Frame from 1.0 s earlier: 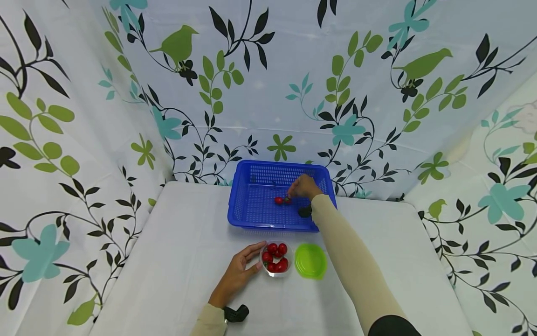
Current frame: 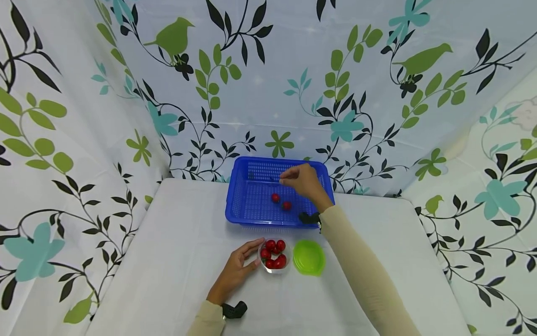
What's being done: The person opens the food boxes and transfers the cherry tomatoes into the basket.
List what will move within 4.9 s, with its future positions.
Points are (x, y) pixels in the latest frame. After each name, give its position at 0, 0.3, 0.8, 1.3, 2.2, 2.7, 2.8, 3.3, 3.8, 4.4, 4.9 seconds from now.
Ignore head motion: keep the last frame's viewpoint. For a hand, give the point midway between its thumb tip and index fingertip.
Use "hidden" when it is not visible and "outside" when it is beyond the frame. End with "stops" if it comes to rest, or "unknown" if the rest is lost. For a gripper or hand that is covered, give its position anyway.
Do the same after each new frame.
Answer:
red cherry tomato: (280, 245) (280, 245) (280, 245) (280, 245) (280, 245) (282, 246) (283, 247) (284, 248) (281, 241) (281, 233) (283, 217)
right hand: (276, 180) (277, 187) (277, 212) (272, 233) (268, 241) (276, 244) (277, 245) (278, 246) (276, 240) (278, 232) (280, 217)

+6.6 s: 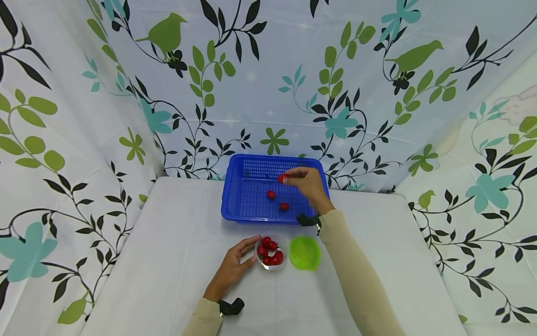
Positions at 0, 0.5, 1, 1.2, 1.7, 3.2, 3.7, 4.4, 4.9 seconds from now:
red cherry tomato: (283, 178) (282, 177) (281, 178) (281, 180) (281, 186) (283, 194) stops
right hand: (280, 177) (279, 175) (278, 176) (278, 179) (278, 186) (277, 183) (268, 173) (270, 198) (267, 221)

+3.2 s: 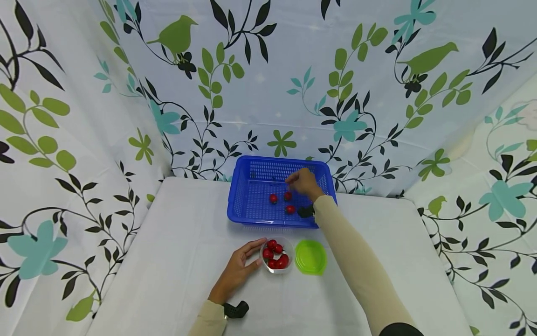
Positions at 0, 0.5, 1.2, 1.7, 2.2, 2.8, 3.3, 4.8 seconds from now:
red cherry tomato: (272, 245) (272, 245) (272, 245) (272, 245) (272, 245) (273, 244) (273, 246) (276, 224)
right hand: (283, 185) (275, 175) (277, 200) (274, 223) (271, 238) (267, 242) (267, 244) (274, 224)

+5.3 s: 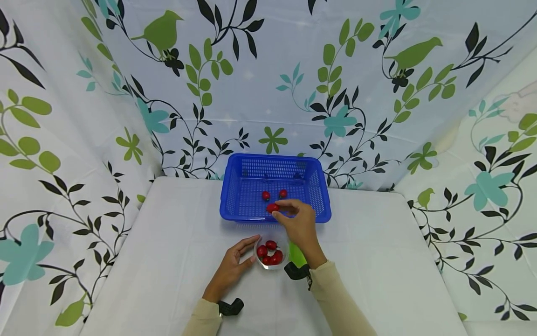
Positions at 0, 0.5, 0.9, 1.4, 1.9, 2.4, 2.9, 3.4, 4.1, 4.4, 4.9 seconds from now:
red cherry tomato: (273, 208) (275, 198) (275, 192) (275, 187) (274, 182) (274, 181) (274, 181) (273, 182) (274, 187) stops
right hand: (269, 208) (272, 197) (273, 191) (274, 186) (273, 181) (273, 180) (272, 180) (272, 180) (272, 186) stops

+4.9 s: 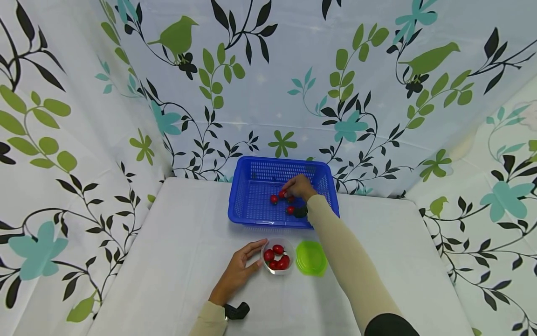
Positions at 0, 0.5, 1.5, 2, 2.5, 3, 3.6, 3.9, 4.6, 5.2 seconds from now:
right hand: (280, 193) (282, 188) (274, 181) (277, 212) (274, 237) (270, 248) (267, 252) (266, 252) (263, 254) (263, 257)

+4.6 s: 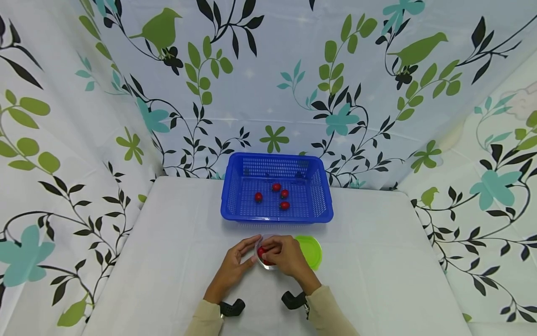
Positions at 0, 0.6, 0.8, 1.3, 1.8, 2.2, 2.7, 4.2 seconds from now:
red cherry tomato: (263, 252) (262, 253) (263, 253) (265, 249) (268, 240) (267, 232) (266, 221) (273, 189)
right hand: (257, 250) (257, 254) (257, 253) (260, 248) (262, 240) (262, 232) (261, 220) (268, 189)

